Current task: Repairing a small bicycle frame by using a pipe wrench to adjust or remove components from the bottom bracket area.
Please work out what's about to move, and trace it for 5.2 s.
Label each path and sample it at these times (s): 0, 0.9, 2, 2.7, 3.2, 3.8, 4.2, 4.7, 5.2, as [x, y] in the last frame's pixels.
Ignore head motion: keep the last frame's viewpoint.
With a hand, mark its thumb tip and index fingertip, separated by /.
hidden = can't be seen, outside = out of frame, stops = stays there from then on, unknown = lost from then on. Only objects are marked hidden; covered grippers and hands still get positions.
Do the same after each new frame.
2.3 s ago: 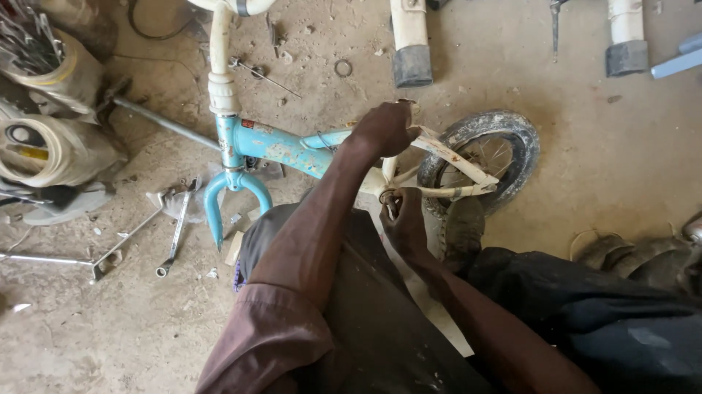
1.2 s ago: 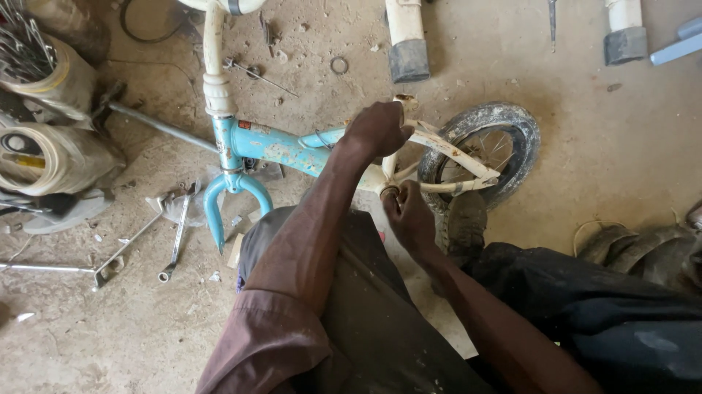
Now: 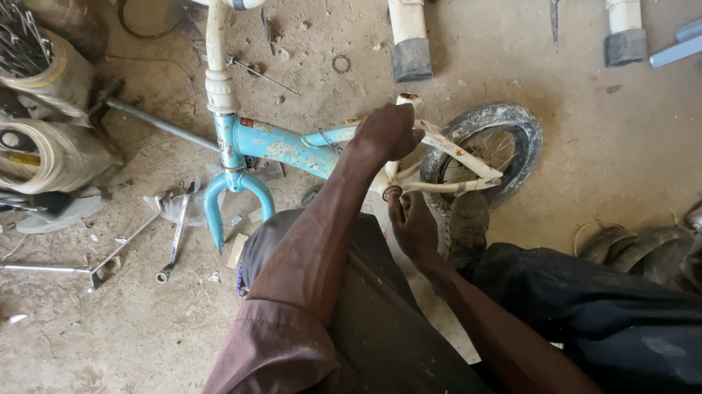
small blue and white bicycle frame: [331, 160] [332, 154] [335, 159] [335, 159] [334, 160] [322, 168] [353, 158] [360, 155] [362, 154]
metal lock nut: [392, 194] [391, 192] [391, 192] [391, 193] [387, 191] [392, 192] [395, 193] [391, 183] [397, 180]
left hand: [417, 134]/[407, 130] [417, 148]/[405, 133] [420, 147]/[411, 136] [418, 145]/[412, 134] [424, 144]/[415, 136] [431, 160]/[425, 153] [396, 183]/[392, 176] [392, 194]/[395, 187] [393, 192]/[399, 183]
right hand: [387, 204]/[403, 197] [397, 216]/[402, 208] [405, 210]/[408, 214] [397, 187]/[395, 201] [390, 204]/[400, 207] [404, 216]/[400, 207] [433, 191]/[422, 194] [424, 182]/[410, 179] [430, 178]/[413, 175]

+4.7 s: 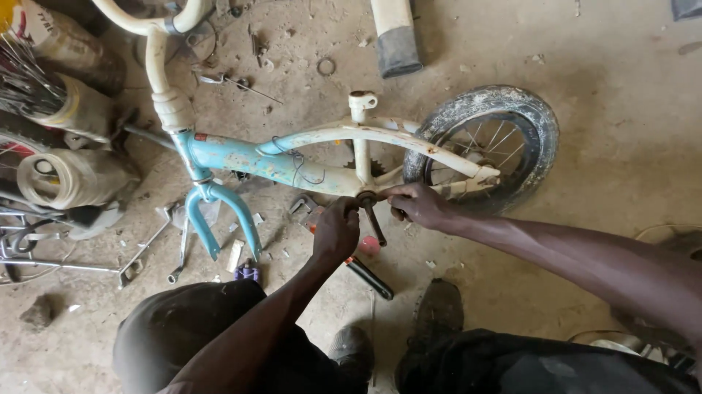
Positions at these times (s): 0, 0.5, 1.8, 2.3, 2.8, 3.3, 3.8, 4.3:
right hand: [394, 199]/[382, 196] [397, 195]/[383, 191] [396, 193]/[383, 191] [393, 198]/[379, 193] [393, 199]/[379, 194] [394, 193]/[379, 186] [396, 203]/[378, 187] [379, 207]/[373, 200]

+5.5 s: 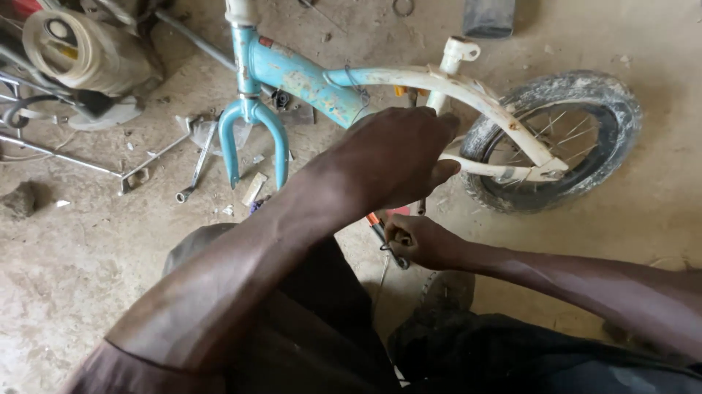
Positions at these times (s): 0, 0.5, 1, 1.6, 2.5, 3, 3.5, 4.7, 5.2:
small blue and white bicycle frame: [367, 109] [367, 109] [383, 129] [377, 131] [373, 133] [371, 131] [370, 125] stops
metal lock nut: [401, 262] hidden hidden hidden [385, 229] stops
thin metal washer: [386, 248] hidden hidden hidden hidden hidden [376, 213] stops
left hand: [442, 169]/[441, 139] [386, 160]/[375, 145] [414, 169]/[404, 172] [410, 162]/[409, 184] [404, 159]/[406, 177] [401, 165]/[408, 177] [408, 155]/[395, 179] [402, 152]/[401, 182] [403, 169]/[412, 189]
right hand: [392, 250]/[391, 241] [387, 214]/[379, 207] [437, 167]/[438, 159] [433, 167]/[432, 150] [427, 167]/[429, 159] [438, 156]/[437, 159] [425, 163]/[432, 152] [426, 152]/[430, 152] [424, 161]/[433, 165]

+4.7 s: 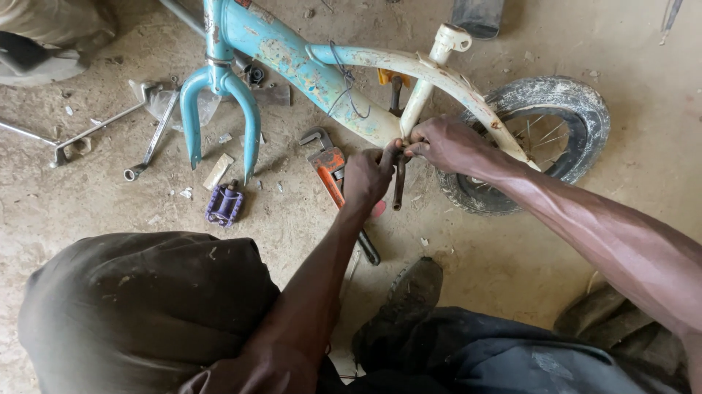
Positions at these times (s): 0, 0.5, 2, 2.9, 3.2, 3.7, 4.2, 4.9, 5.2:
small blue and white bicycle frame: [364, 114] [363, 113] [363, 116] [360, 116] [358, 114] [360, 112] [348, 116] [349, 122] [360, 127]
round threaded bearing cone: [401, 149] [397, 151] [400, 155] [395, 155] [393, 155] [399, 153] [387, 157] [388, 163] [398, 168]
left hand: [396, 143]/[390, 174] [394, 160]/[399, 183] [385, 153]/[382, 165] [387, 157]/[401, 180] [382, 159]/[397, 184] [389, 156]/[397, 182] [389, 163]/[380, 175] [378, 165]/[369, 180] [388, 167]/[383, 175]
right hand: [417, 146]/[420, 148] [415, 156]/[422, 161] [414, 162]/[416, 141] [407, 146]/[424, 158] [401, 148]/[412, 149] [402, 149]/[428, 157] [402, 150]/[411, 155] [401, 171]/[403, 165] [406, 178]/[405, 161]

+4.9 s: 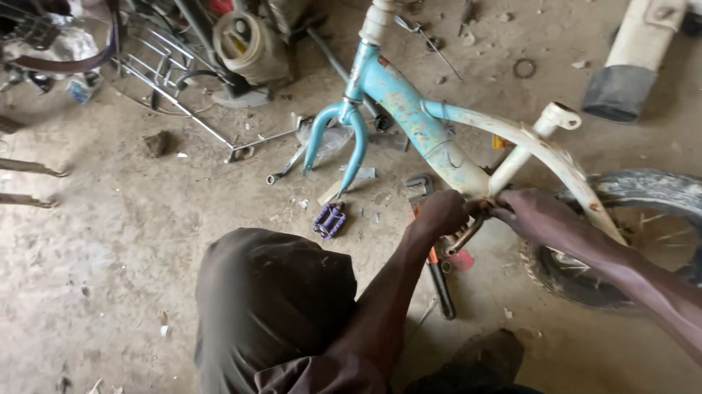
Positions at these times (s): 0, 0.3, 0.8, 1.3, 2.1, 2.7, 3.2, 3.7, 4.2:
left hand: [473, 207]/[460, 219] [482, 210]/[476, 217] [481, 208]/[479, 219] [480, 199]/[473, 216] [478, 210]/[483, 222] [483, 217]/[480, 229] [466, 206]/[464, 211] [478, 185]/[478, 188] [479, 226]/[481, 223]
right hand: [495, 216]/[498, 211] [498, 223]/[500, 208] [495, 200]/[503, 210] [500, 209]/[517, 210] [489, 201]/[509, 210] [487, 194]/[516, 207] [506, 200]/[513, 206] [500, 206]/[508, 200] [493, 198]/[510, 203]

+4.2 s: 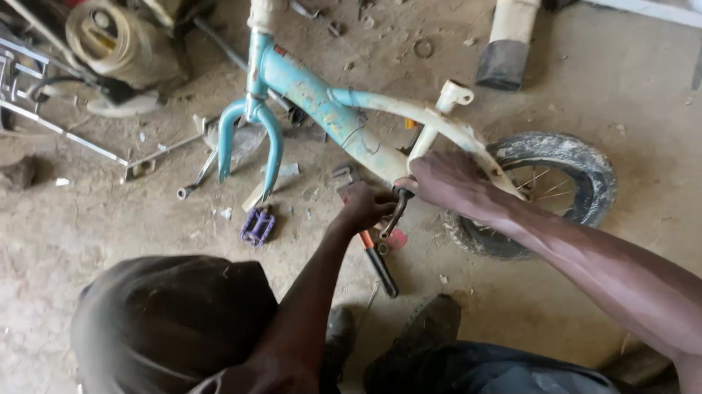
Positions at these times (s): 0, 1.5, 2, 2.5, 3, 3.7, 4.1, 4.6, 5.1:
small blue and white bicycle frame: [375, 153] [365, 139] [370, 137] [367, 129] [375, 144] [375, 154] [376, 152] [377, 159] [378, 160]
round threaded bearing cone: [404, 190] [401, 172] [406, 170] [405, 170] [412, 181] [404, 188] [405, 187] [404, 196] [405, 194]
left hand: [400, 212]/[402, 208] [399, 197]/[400, 207] [402, 172]/[395, 193] [389, 171]/[377, 179] [410, 181]/[397, 184] [412, 209]/[409, 205] [404, 205]/[402, 209] [399, 205]/[394, 205] [401, 207]/[396, 209]
right hand: [406, 184]/[423, 185] [404, 163]/[419, 164] [411, 181]/[423, 166] [420, 183]/[426, 157] [421, 194]/[427, 176] [409, 183]/[433, 194] [415, 186]/[428, 191] [416, 194]/[413, 193] [413, 193]/[415, 190]

